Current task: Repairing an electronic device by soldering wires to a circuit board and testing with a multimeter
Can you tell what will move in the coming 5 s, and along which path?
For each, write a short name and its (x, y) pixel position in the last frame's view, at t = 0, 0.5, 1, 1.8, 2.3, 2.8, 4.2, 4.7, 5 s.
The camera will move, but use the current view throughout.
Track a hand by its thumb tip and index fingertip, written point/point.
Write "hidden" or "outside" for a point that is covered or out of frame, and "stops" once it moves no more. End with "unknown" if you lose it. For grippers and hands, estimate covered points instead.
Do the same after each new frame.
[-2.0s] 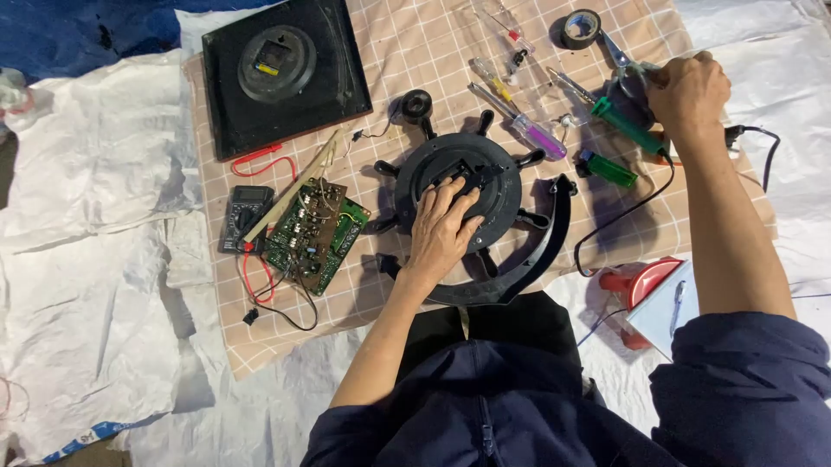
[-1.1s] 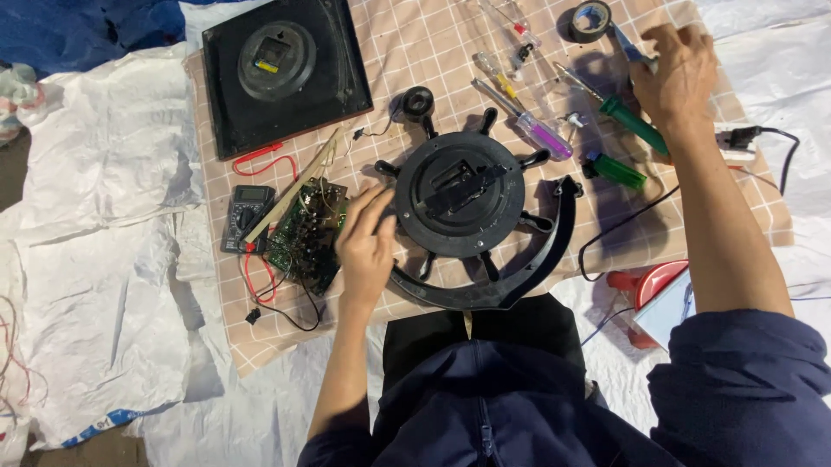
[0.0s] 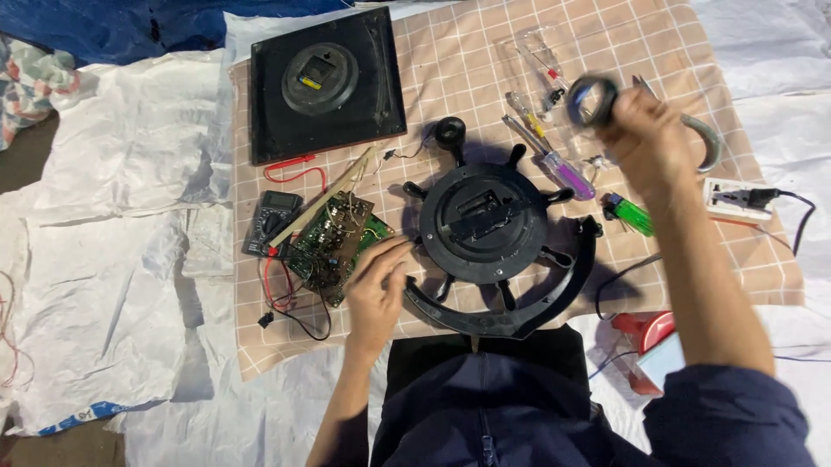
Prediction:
roll of black electrical tape: (592, 101) (518, 258) (503, 297) (503, 322) (480, 321) (480, 321) (482, 323) (477, 314) (484, 307)
left hand: (403, 260)/(409, 246) (519, 292)/(499, 262) (495, 327)/(487, 313) (485, 350)/(485, 325) (485, 351)/(481, 327) (476, 338)/(470, 346) (471, 328)/(482, 350) (468, 314)/(471, 334) (457, 324)/(475, 306)
right hand: (615, 105)/(621, 112) (532, 274)/(529, 266) (520, 308)/(526, 285) (514, 323)/(503, 293) (476, 323)/(467, 298) (482, 320)/(469, 298) (515, 329)/(513, 325) (497, 332)/(494, 310) (491, 335)/(492, 315)

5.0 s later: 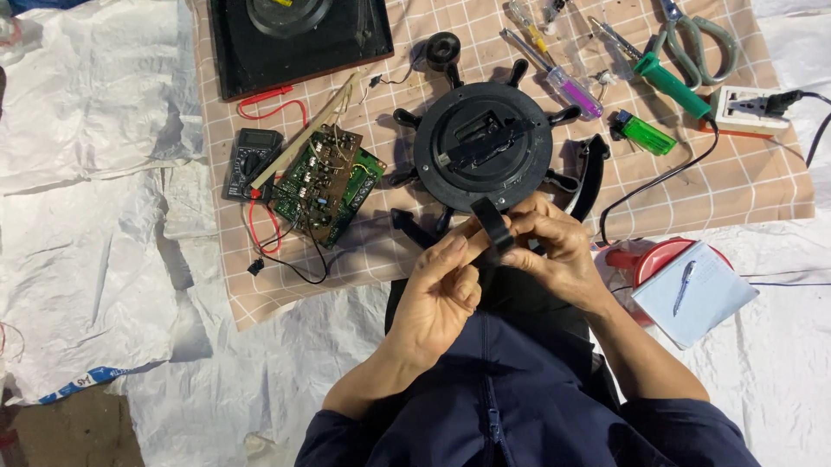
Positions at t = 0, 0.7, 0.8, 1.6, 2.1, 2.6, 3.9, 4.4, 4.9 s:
roll of black electrical tape: (492, 226) (496, 236) (492, 234) (486, 220) (488, 229) (494, 239) (495, 256) (496, 258) (505, 265)
left hand: (465, 243)/(483, 224) (489, 265)/(496, 246) (485, 259)/(494, 244) (451, 253)/(475, 218) (474, 254)/(490, 222) (493, 263)/(499, 247) (506, 288)/(500, 280) (489, 280)/(490, 275) (486, 280)/(494, 278)
right hand: (500, 256)/(501, 236) (498, 258)/(501, 240) (498, 256)/(500, 234) (507, 244)/(499, 233) (494, 260)/(501, 238) (532, 251)/(518, 199) (516, 263)/(513, 233) (525, 263)/(512, 234) (524, 259)/(511, 233)

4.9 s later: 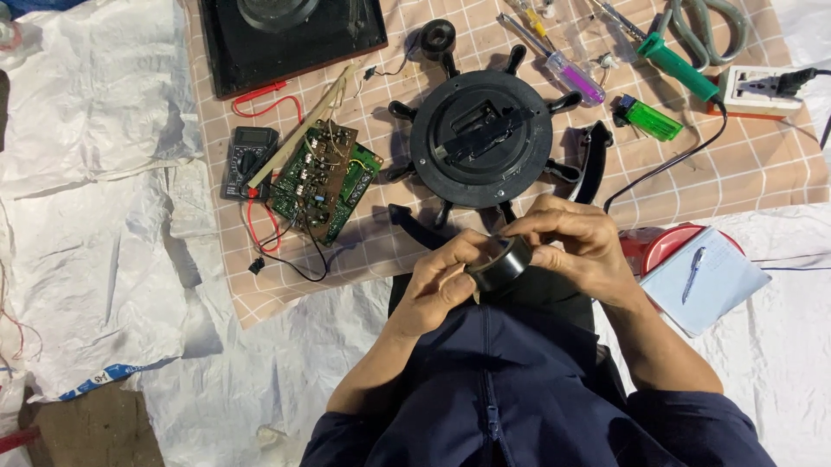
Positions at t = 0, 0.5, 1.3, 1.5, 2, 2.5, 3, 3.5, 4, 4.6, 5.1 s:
roll of black electrical tape: (500, 262) (498, 264) (498, 254) (495, 249) (491, 245) (503, 240) (500, 245) (497, 246) (493, 245) (485, 240) (490, 235)
left hand: (480, 279)/(489, 276) (495, 288)/(506, 294) (490, 275)/(508, 279) (482, 270)/(501, 277) (477, 270)/(495, 274) (490, 265)/(518, 250) (496, 267)/(507, 288) (498, 262)/(505, 279) (484, 265)/(505, 270) (477, 262)/(502, 264) (485, 262)/(494, 234)
right hand: (520, 256)/(506, 229) (517, 259)/(505, 235) (515, 241)/(501, 225) (511, 240)/(497, 221) (503, 236)/(492, 218) (511, 214)/(487, 220) (501, 216)/(477, 225) (503, 230)/(481, 222) (508, 233)/(493, 214) (501, 226)/(485, 217) (509, 220)/(500, 200)

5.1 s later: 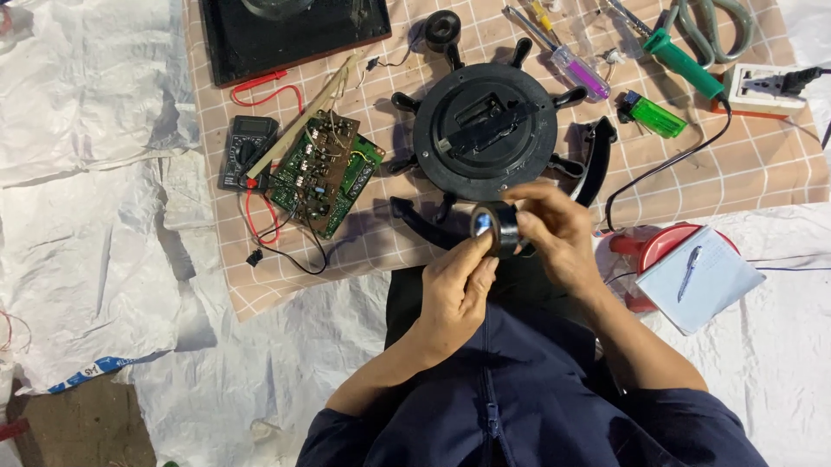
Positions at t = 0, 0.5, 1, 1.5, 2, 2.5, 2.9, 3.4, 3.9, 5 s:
roll of black electrical tape: (495, 228) (487, 219) (489, 219) (489, 222) (481, 222) (471, 219) (484, 238) (491, 221) (495, 216) hidden
left hand: (490, 255)/(499, 227) (496, 245)/(501, 221) (495, 243)/(503, 225) (486, 248)/(497, 220) (498, 245)/(498, 221) (484, 245)/(477, 218) (488, 245)/(496, 226) (495, 247)/(507, 232) (487, 238)/(503, 232) (416, 203)/(413, 201)
right hand: (515, 214)/(506, 193) (524, 231)/(527, 228) (524, 233)/(524, 238) (533, 234)/(534, 228) (517, 230)/(518, 233) (528, 266)/(520, 268) (507, 242)/(514, 228) (507, 240)/(511, 247) (502, 234)/(502, 249) (711, 42)/(741, 24)

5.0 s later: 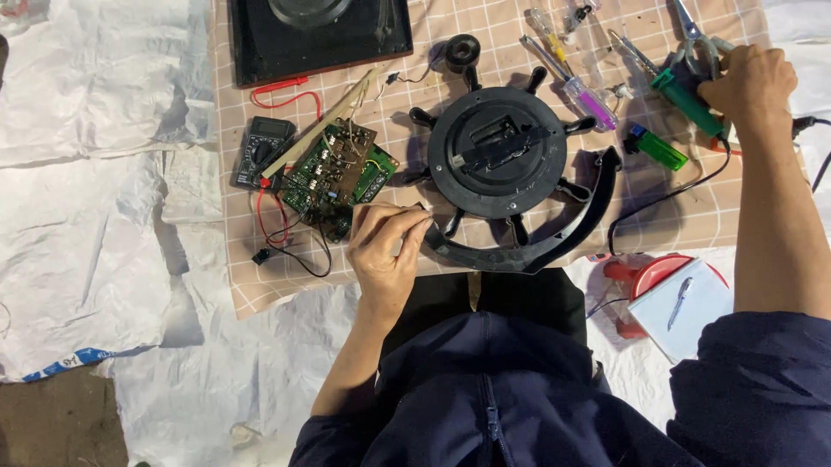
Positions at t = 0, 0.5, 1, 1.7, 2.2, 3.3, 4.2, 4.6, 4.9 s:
grey-handled scissors: (702, 49) (773, 23) (581, 238) (538, 258) (565, 278) (563, 290) (601, 251) (714, 56) (694, 26)
cut strip of black tape: hidden hidden hidden hidden hidden hidden (473, 250) (460, 245) (454, 242)
left hand: (429, 215)/(426, 212) (430, 206)/(425, 203) (492, 212)/(494, 213) (485, 219)/(489, 224) (506, 223)/(510, 230) (505, 244)/(505, 242) (470, 222)/(473, 227) (446, 215)/(452, 227) (444, 219)/(450, 228)
right hand: (707, 87)/(735, 72) (760, 40)/(786, 36) (539, 276)/(552, 255) (493, 275)/(514, 268) (537, 315)/(558, 269) (535, 311)/(586, 279) (586, 268)/(616, 251) (706, 80)/(738, 66) (684, 52)/(714, 41)

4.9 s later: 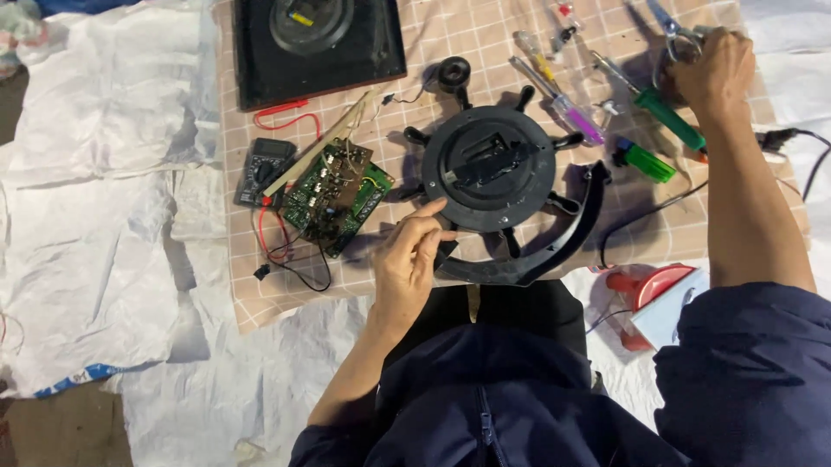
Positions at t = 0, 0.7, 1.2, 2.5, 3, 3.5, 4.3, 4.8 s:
grey-handled scissors: (682, 39) (683, 57) stops
roll of black electrical tape: hidden (506, 269) (651, 96) stops
cut strip of black tape: (444, 252) (481, 246) (464, 221) (501, 217) (500, 209) (546, 175) (482, 156) (484, 158)
left hand: (434, 229)/(440, 238) (470, 225)/(481, 232) (444, 213)/(459, 212) (494, 221)/(492, 211) (491, 223)/(482, 202) (431, 194)/(428, 178) (451, 179)/(460, 155) (461, 183)/(480, 153)
right hand: (673, 64)/(702, 52) (506, 266)/(501, 237) (666, 87)/(684, 79) (507, 219)/(512, 226) (518, 213)/(519, 216) (560, 171)/(562, 177) (507, 157)/(511, 161) (503, 160)/(510, 162)

